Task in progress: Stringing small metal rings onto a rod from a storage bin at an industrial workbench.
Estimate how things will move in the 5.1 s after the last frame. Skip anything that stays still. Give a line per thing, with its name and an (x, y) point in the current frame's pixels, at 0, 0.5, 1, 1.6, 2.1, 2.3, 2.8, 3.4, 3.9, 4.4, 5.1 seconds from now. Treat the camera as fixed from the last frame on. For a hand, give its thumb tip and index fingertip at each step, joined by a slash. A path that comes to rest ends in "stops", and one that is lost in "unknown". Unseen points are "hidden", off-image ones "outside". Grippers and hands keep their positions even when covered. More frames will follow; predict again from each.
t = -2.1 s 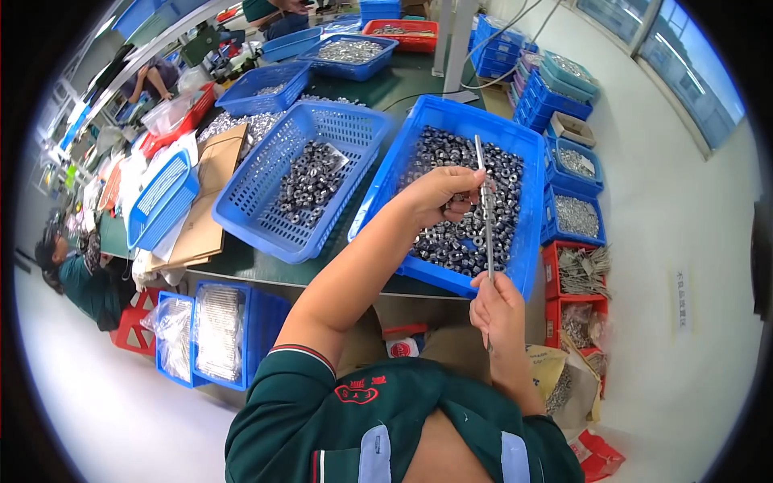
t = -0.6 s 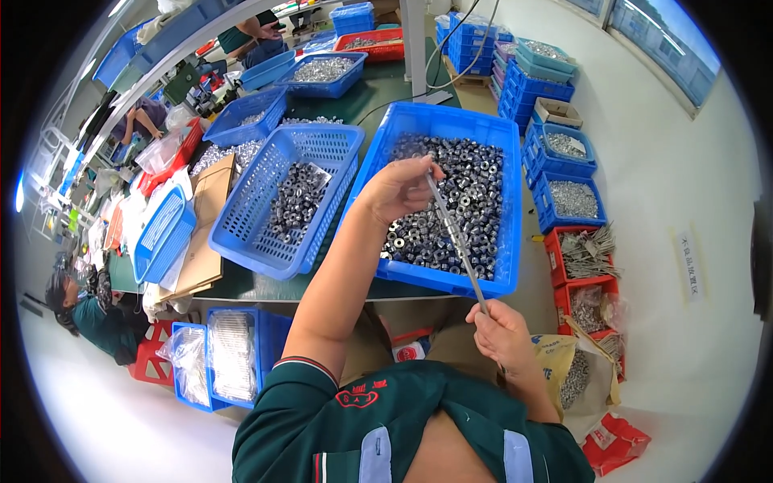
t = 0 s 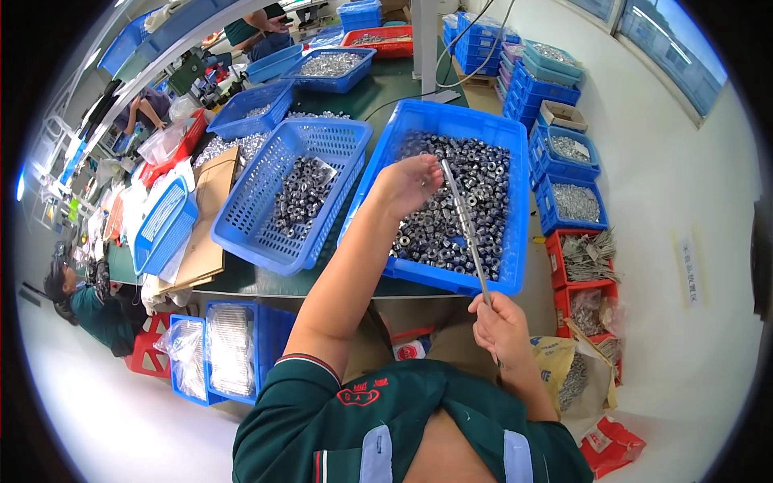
long thin metal rod: (476, 260) (472, 267) (479, 263) (495, 272) (501, 273) (499, 275) (503, 278) (493, 277) (480, 267) (466, 256) (471, 244)
bunch of small metal rings: (464, 219) (459, 225) (468, 218) (487, 235) (494, 233) (492, 236) (495, 241) (483, 242) (468, 234) (451, 226) (455, 216)
left hand: (430, 160)/(435, 158) (434, 155)/(437, 144) (461, 187)/(467, 155) (436, 252)/(436, 221) (441, 254)/(438, 224) (440, 250)/(437, 229) (430, 257)/(438, 227) (424, 235)/(433, 231) (438, 166)/(437, 172) (431, 147)/(430, 169) (437, 150)/(432, 164)
right hand: (483, 304)/(475, 308) (477, 309)/(470, 313) (481, 300)/(475, 305) (495, 311)/(488, 318) (502, 313)/(495, 317) (501, 314)/(494, 318) (505, 315)/(498, 321) (498, 312)/(492, 319) unknown

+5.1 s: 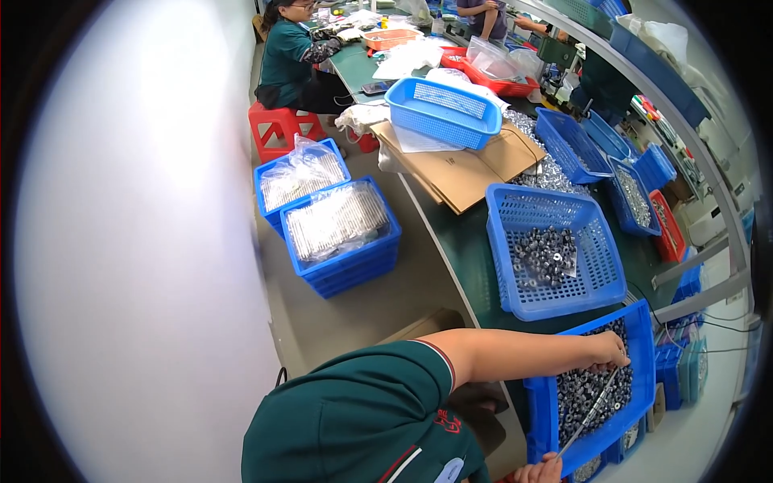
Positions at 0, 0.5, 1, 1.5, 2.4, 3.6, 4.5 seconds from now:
long thin metal rod: (579, 431) (572, 439) (566, 424) (565, 418) (569, 427) (562, 427) (553, 420)
bunch of small metal rings: (594, 409) (592, 415) (590, 396) (594, 386) (597, 400) (593, 394) (579, 391)
left hand: (628, 361)/(617, 362) (629, 365)/(623, 368) (624, 346)/(624, 349) (624, 343)/(627, 355) (605, 327)/(602, 340) (615, 366)/(619, 366) (624, 352)/(631, 330)
right hand: (553, 462)/(543, 466) (553, 459)/(544, 458) (543, 447)/(533, 447) (545, 437)/(533, 437) (543, 446)/(535, 445) (537, 443)/(530, 442) (528, 438)/(521, 437)

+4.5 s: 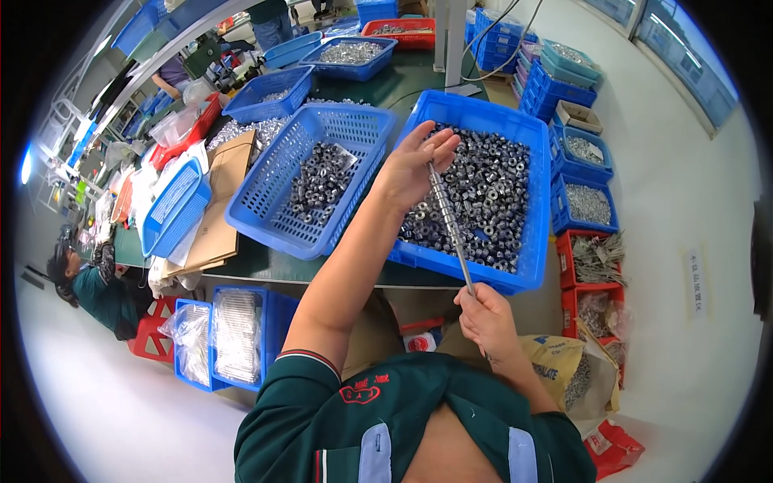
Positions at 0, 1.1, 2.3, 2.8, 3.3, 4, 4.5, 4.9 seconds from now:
long thin metal rod: (463, 260) (365, 204) (538, 262) (529, 262) (523, 270) (498, 263) (490, 262) (483, 262)
left hand: (440, 146)/(433, 125) (360, 203)/(375, 191) (468, 186)/(471, 166) (477, 188)/(474, 173) (472, 192)/(467, 184) (443, 148)/(460, 156) (447, 146)/(446, 140) (454, 147)/(448, 136)
right hand: (465, 296)/(459, 302) (363, 208)/(369, 219) (530, 306)/(526, 309) (522, 304)/(520, 309) (515, 302)/(512, 306) (498, 302)/(495, 306) (493, 307)/(489, 311) (486, 302)/(481, 309)

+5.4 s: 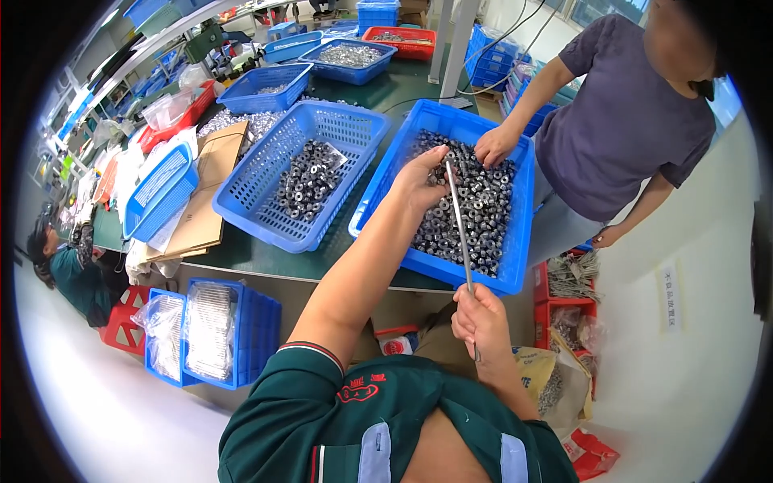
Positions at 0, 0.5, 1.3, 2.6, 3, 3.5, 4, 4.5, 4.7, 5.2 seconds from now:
long thin metal rod: (466, 257) (475, 242) (477, 269) (490, 244) (480, 267) (478, 265) (481, 264) (482, 245) (483, 254) (480, 267)
bunch of small metal rings: (437, 176) (446, 183) (443, 182) (440, 181) (439, 178) (440, 173) (443, 185) (454, 187) stops
left hand: (441, 145)/(444, 149) (455, 154)/(460, 166) (447, 145)/(450, 163) (446, 161)/(452, 166) (447, 158)/(451, 155) (447, 159)/(459, 161) (454, 165)/(454, 173) (460, 157)/(477, 177) (451, 152)/(470, 161) (452, 161)/(461, 175)
right hand: (467, 291)/(461, 300) (477, 270)/(467, 278) (483, 307)/(476, 313) (484, 276)/(479, 283) (480, 308)/(476, 313) (479, 308)/(475, 313) (485, 307)/(479, 312) (480, 282)/(474, 288) (484, 293)/(478, 299) (484, 305)/(477, 311)

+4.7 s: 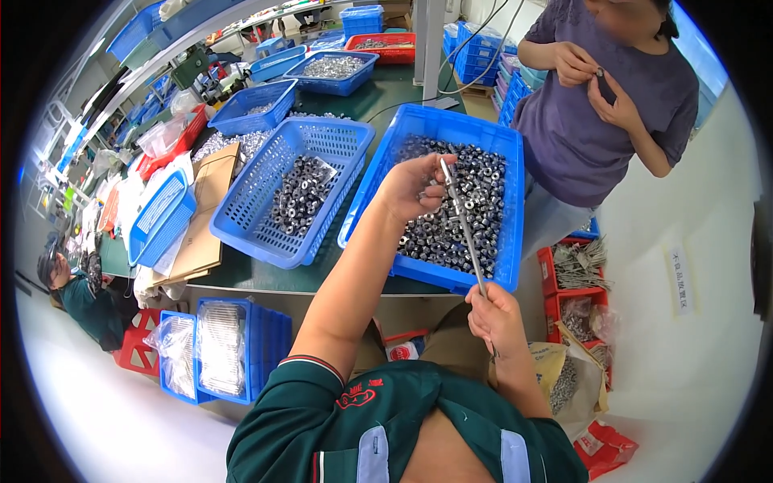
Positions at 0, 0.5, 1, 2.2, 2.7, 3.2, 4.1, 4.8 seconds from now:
bunch of small metal rings: (435, 184) (434, 189) (445, 195) (433, 184) (432, 182) (452, 202) (461, 217) (457, 219)
left hand: (434, 154)/(454, 162) (435, 164)/(445, 177) (448, 158)/(468, 188) (435, 156)/(445, 156) (436, 161)/(443, 147) (438, 155)/(448, 162) (420, 159)/(430, 164) (436, 156)/(449, 157)
right hand: (478, 294)/(472, 300) (479, 306)/(472, 312) (469, 286)/(464, 292) (480, 310)/(475, 314) (473, 304)/(468, 309) (468, 295)/(463, 300) (482, 293)/(474, 301) (471, 296)/(465, 303)

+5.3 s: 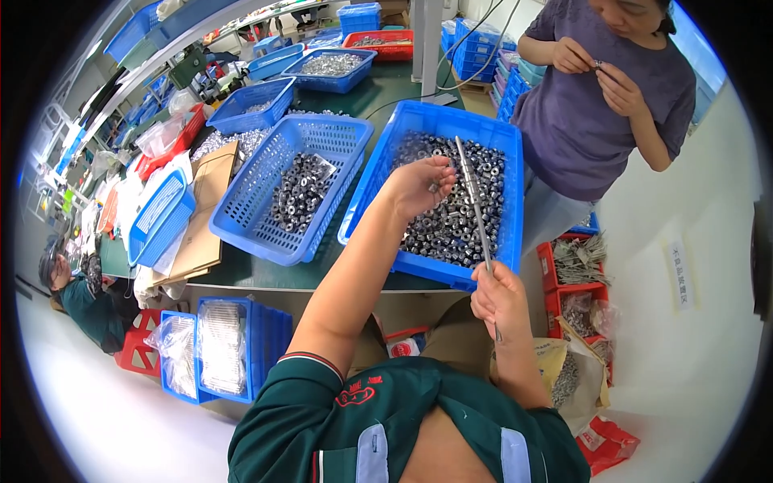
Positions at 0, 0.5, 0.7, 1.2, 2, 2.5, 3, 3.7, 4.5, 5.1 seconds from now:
long thin metal rod: (483, 235) (472, 262) (472, 262) (470, 260) (478, 265) (479, 263) (476, 258) (473, 250) (309, 200) (412, 238)
bunch of small metal rings: (475, 193) (457, 219) (458, 219) (453, 210) (465, 224) (466, 223) (461, 209) (453, 188) (307, 174) hidden
left hand: (442, 162)/(448, 162) (435, 152)/(446, 155) (439, 155)/(449, 156) (454, 165)/(464, 165) (433, 160)/(438, 159) (438, 154)/(444, 155) (443, 156)/(450, 157) (432, 151)/(456, 158) (314, 171)/(310, 183) (287, 164)/(286, 171)
right hand: (484, 270)/(477, 280) (480, 302)/(474, 308) (480, 301)/(474, 308) (474, 295)/(468, 301) (484, 302)/(478, 308) (484, 304)/(479, 310) unknown

